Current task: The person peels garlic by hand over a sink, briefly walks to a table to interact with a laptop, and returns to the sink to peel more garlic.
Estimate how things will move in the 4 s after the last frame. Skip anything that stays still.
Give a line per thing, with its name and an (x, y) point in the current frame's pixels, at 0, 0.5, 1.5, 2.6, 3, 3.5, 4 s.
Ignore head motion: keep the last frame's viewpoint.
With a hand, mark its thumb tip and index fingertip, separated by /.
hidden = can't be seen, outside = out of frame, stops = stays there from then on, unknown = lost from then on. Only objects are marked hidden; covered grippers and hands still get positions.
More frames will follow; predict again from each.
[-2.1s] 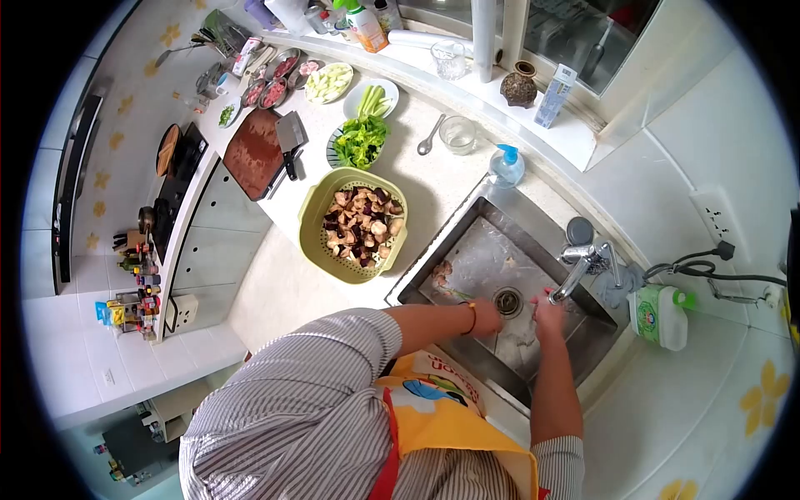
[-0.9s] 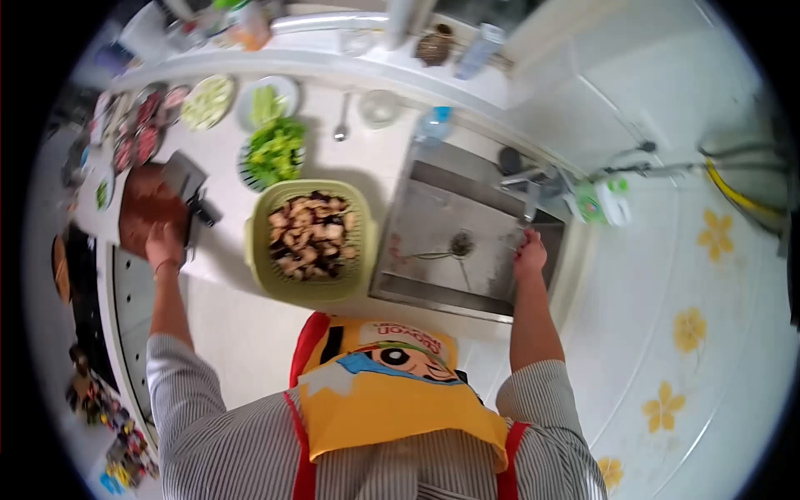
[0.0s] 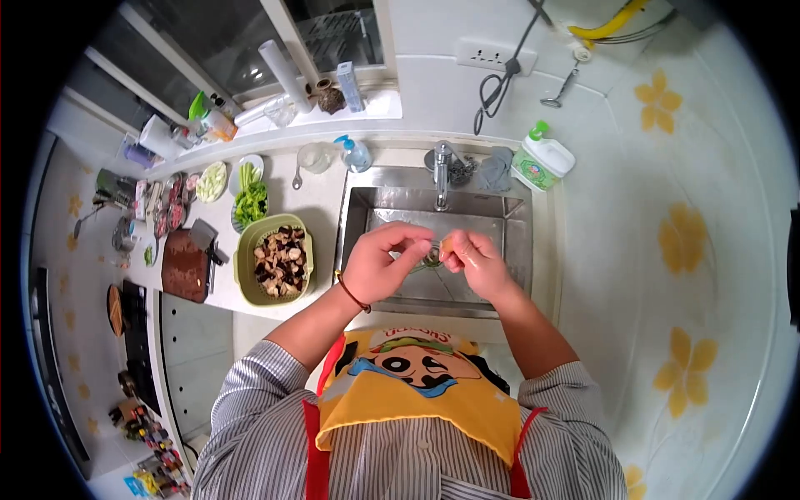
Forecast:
slender garlic clove: (446, 247) (381, 259) (363, 270) (365, 277) (362, 279) (369, 269) (370, 266)
left hand: (426, 248)/(430, 236) (366, 257)/(371, 254) (352, 268)/(357, 268) (353, 281)/(352, 272) (349, 280)/(352, 278) (357, 269)/(358, 269) (353, 263)/(356, 259)
right hand: (458, 231)/(446, 257) (390, 242)/(384, 264) (370, 254)/(368, 274) (364, 283)/(363, 272) (359, 286)/(370, 276) (374, 268)/(375, 260) (379, 267)/(378, 257)

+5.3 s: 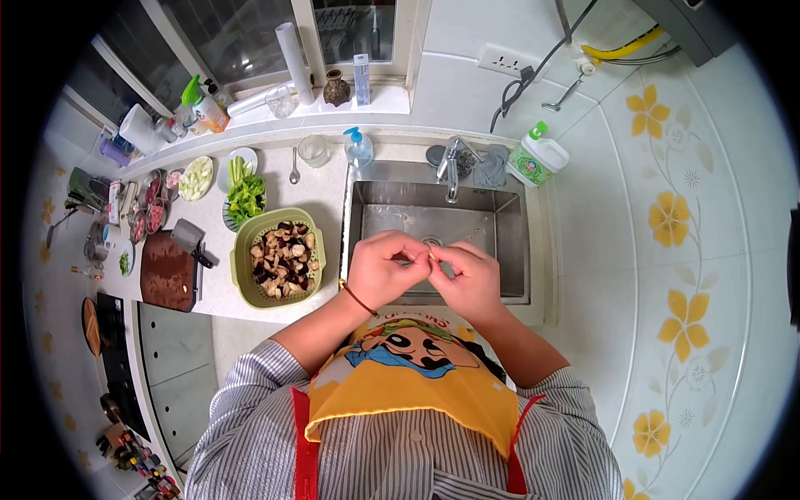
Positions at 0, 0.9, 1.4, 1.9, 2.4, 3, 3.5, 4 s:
slender garlic clove: (431, 255) (427, 251) (427, 249) (438, 245) (429, 254) (426, 259) (456, 238) (430, 250)
left hand: (426, 258)/(423, 251) (422, 253)/(424, 252) (419, 252)/(419, 250) (410, 243)/(410, 240) (419, 257)/(420, 252) (418, 259)/(415, 258) (411, 244)/(414, 245) (421, 255)/(422, 249)
right hand: (431, 264)/(432, 248) (433, 257)/(431, 244) (431, 255)/(432, 240) (441, 251)/(439, 235) (433, 259)/(431, 242) (432, 262)/(427, 247) (458, 241)/(451, 230) (434, 255)/(433, 245)

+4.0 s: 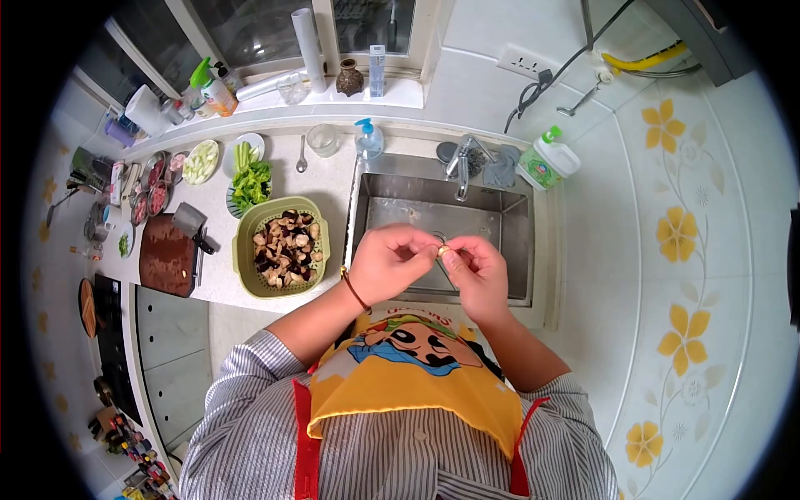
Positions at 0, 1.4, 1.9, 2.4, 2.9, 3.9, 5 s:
slender garlic clove: (442, 250) (440, 250) (457, 247) (457, 234) (456, 208) (458, 218) (462, 275)
left hand: (434, 254)/(435, 249) (426, 257)/(423, 253) (412, 228)/(414, 228) (443, 237)/(445, 236) (443, 204)/(444, 208) (443, 209)/(446, 214) (433, 260)/(433, 260)
right hand: (447, 255)/(446, 245) (446, 260)/(442, 250) (464, 253)/(458, 245) (462, 237)/(457, 232) (465, 210)/(458, 203) (468, 222)/(464, 215) (468, 277)/(468, 263)

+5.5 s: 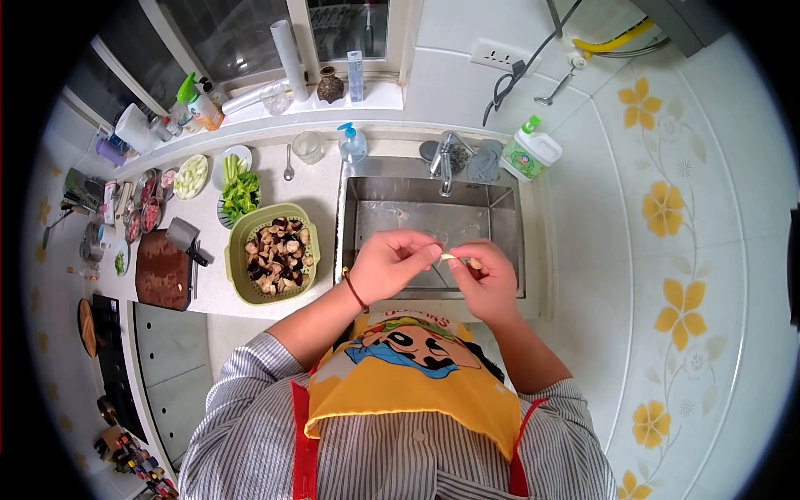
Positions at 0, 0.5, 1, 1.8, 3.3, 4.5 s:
slender garlic clove: (448, 256) (467, 239) (458, 239) (448, 237) (344, 273) hidden
left hand: (434, 251)/(438, 249) (426, 241)/(422, 241) (437, 236)/(444, 227) (426, 239)/(420, 241) (300, 278)/(301, 272) (259, 295)/(259, 287)
right hand: (454, 263)/(456, 254) (470, 245)/(473, 236) (463, 241)/(466, 235) (449, 238)/(450, 236) (318, 279)/(325, 282) (358, 297)/(352, 288)

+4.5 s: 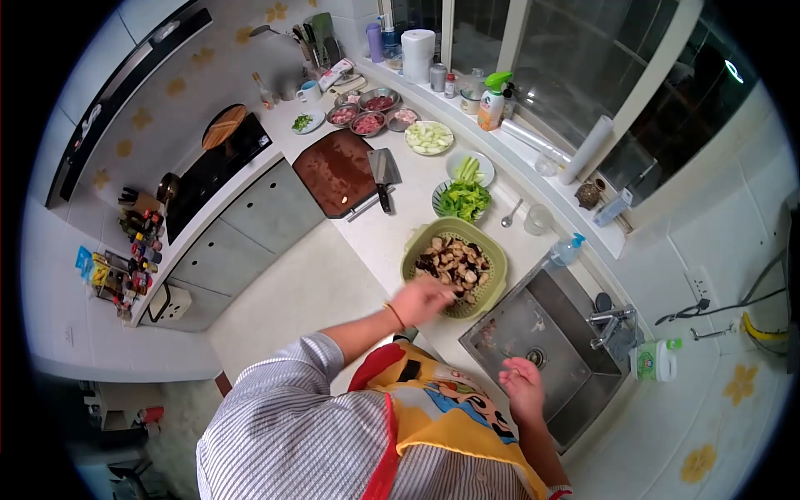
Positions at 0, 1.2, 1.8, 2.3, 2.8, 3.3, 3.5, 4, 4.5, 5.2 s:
plump garlic clove: hidden (520, 358) (579, 434) (583, 441) (585, 436) (593, 428) stops
left hand: (449, 299)/(452, 293) (515, 351)/(523, 347) (571, 435)/(576, 433) (578, 441)/(584, 439) (583, 438)/(588, 436) (583, 419)/(583, 416) (590, 429)/(590, 427) (590, 432)/(592, 427) (591, 434)/(590, 429) (586, 432)/(585, 427)
right hand: (512, 371)/(513, 361) (525, 366)/(530, 352) (583, 436)/(580, 423) (587, 439)/(582, 427) (592, 434)/(585, 421) (597, 432)/(597, 420) (599, 431)/(597, 422) (597, 427)/(596, 418) (592, 428)/(591, 421) (592, 427)/(589, 420)

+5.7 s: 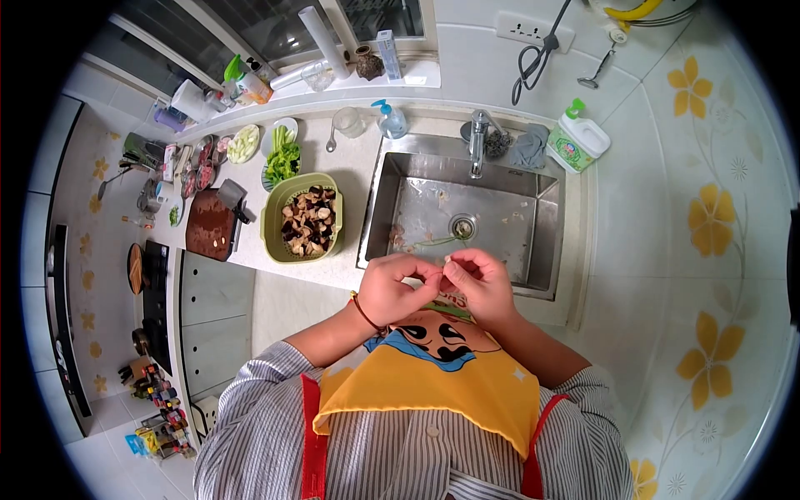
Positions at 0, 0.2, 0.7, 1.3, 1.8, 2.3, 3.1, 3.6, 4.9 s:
plump garlic clove: (446, 260) (446, 260) (445, 258) hidden hidden hidden (464, 230) (462, 230) (452, 234)
left hand: (438, 280)/(434, 274) (437, 280)/(433, 274) (437, 275)/(434, 271) (417, 253)/(425, 246) (428, 247)/(436, 249) (434, 255)/(439, 254) (447, 246)/(443, 232) (443, 243)/(442, 227) (436, 243)/(432, 240)
right hand: (449, 266)/(447, 259) (449, 264)/(445, 260) (451, 260)/(442, 261) (448, 240)/(444, 239) outside/(459, 499) outside/(614, 451) (477, 233)/(458, 217) (472, 236)/(460, 218) (463, 236)/(459, 220)

